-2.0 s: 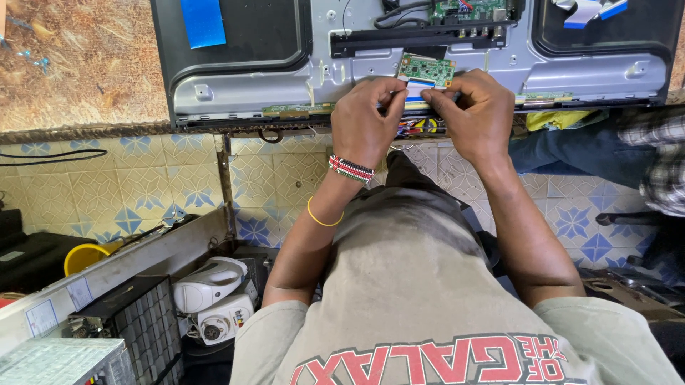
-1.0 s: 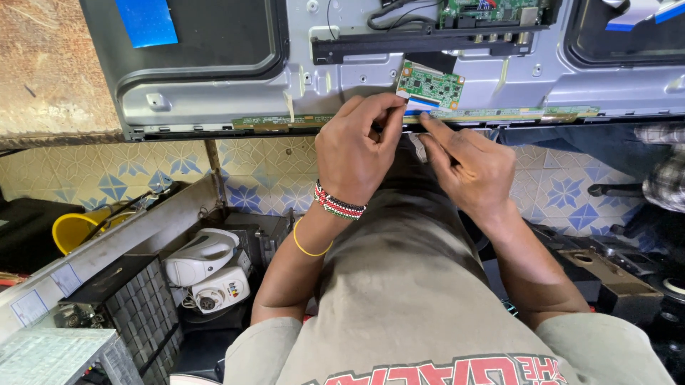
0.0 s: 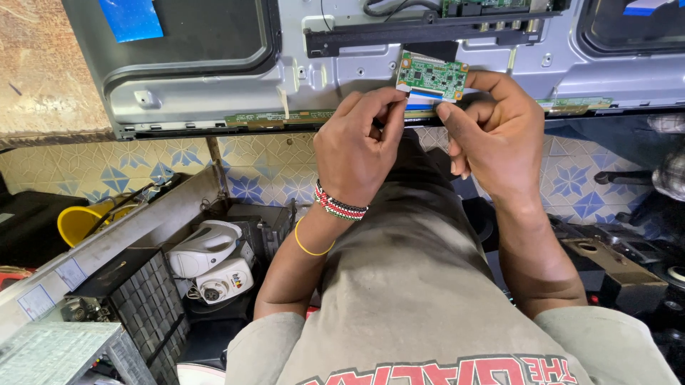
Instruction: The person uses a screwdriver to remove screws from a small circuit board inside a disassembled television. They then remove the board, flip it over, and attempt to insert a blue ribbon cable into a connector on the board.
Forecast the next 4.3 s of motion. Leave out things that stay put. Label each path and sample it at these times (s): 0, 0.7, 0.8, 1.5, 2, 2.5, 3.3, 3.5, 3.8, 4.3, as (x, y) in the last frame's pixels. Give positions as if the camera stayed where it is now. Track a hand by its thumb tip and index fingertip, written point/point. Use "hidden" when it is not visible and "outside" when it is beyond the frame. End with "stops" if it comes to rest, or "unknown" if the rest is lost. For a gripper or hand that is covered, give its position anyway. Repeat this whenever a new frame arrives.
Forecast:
small green circuit board: (432, 76) (433, 75) (433, 76) (435, 80) (436, 80) (435, 76) (437, 76) (442, 77) (454, 79) (449, 79)
short blue and white ribbon cable: (423, 102) (422, 98) (421, 99) (423, 101) (424, 102) (425, 101) (427, 101) (428, 101) (444, 103) (437, 101)
left hand: (399, 103)/(401, 96) (398, 102)/(401, 93) (399, 103)/(401, 94) (400, 101)/(403, 96) (402, 102)/(405, 96) (402, 102)/(405, 97) (412, 104)/(404, 97) (424, 105)/(413, 100) (424, 100)/(416, 96) (421, 100)/(409, 94)
right hand: (440, 107)/(453, 89) (435, 98)/(437, 95) (437, 98)/(438, 99) (446, 105)/(442, 95) (452, 109)/(445, 92) (443, 109)/(450, 93) (443, 107)/(444, 94) (458, 109)/(456, 87) (466, 104)/(486, 137) (459, 115)/(454, 86)

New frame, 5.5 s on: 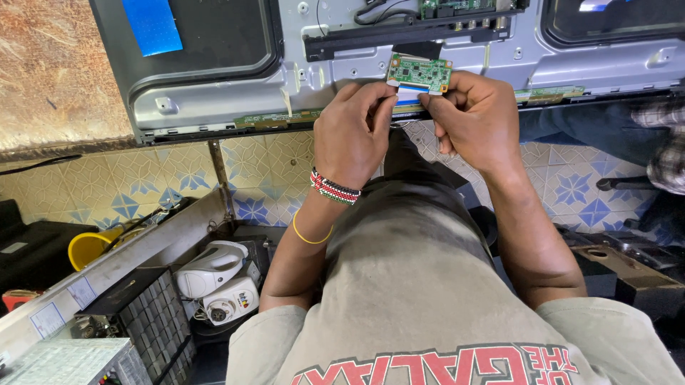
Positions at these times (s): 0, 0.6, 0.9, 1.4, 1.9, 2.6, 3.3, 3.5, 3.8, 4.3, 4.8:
left hand: (392, 95)/(393, 91) (390, 102)/(391, 95) (391, 102)/(391, 95) (391, 102)/(391, 96) (397, 100)/(394, 93) (381, 92)/(379, 83) (384, 87)/(384, 72) (387, 86)/(384, 73) (391, 83)/(380, 71) (379, 103)/(372, 83) (387, 100)/(386, 80)
right hand: (432, 100)/(424, 94) (416, 103)/(424, 107) (412, 103)/(427, 106) (414, 97)/(429, 105) (436, 99)/(443, 85) (443, 83)/(446, 75) (442, 73)/(449, 73) (442, 68)/(450, 65) (441, 66)/(448, 63) (445, 73)/(447, 76) (440, 77)/(450, 64)

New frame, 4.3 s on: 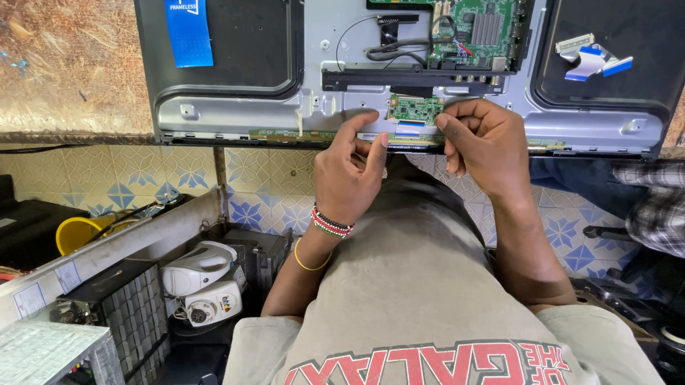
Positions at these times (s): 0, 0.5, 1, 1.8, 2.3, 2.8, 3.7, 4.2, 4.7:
left hand: (380, 137)/(377, 119) (388, 135)/(389, 118) (390, 139)/(390, 120) (404, 147)/(396, 111) (398, 146)/(398, 110) (390, 134)/(386, 112) (391, 116)/(383, 118) stops
right hand: (441, 118)/(443, 120) (437, 121)/(447, 111) (434, 116)/(443, 106) (435, 116)/(429, 106) (436, 118)/(435, 104) (430, 129)/(448, 104) (431, 122)/(443, 96) (432, 117)/(440, 98) (432, 116)/(435, 100)

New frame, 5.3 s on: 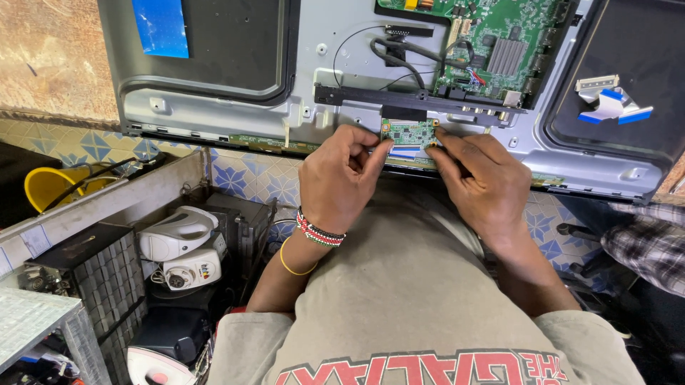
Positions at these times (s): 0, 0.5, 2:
small green circuit board: (409, 133) (409, 134) (430, 142)
left hand: (387, 142)/(369, 144) (389, 146)/(384, 137) (398, 150)/(401, 134)
right hand: (429, 145)/(435, 133) (429, 145)/(434, 135) outside

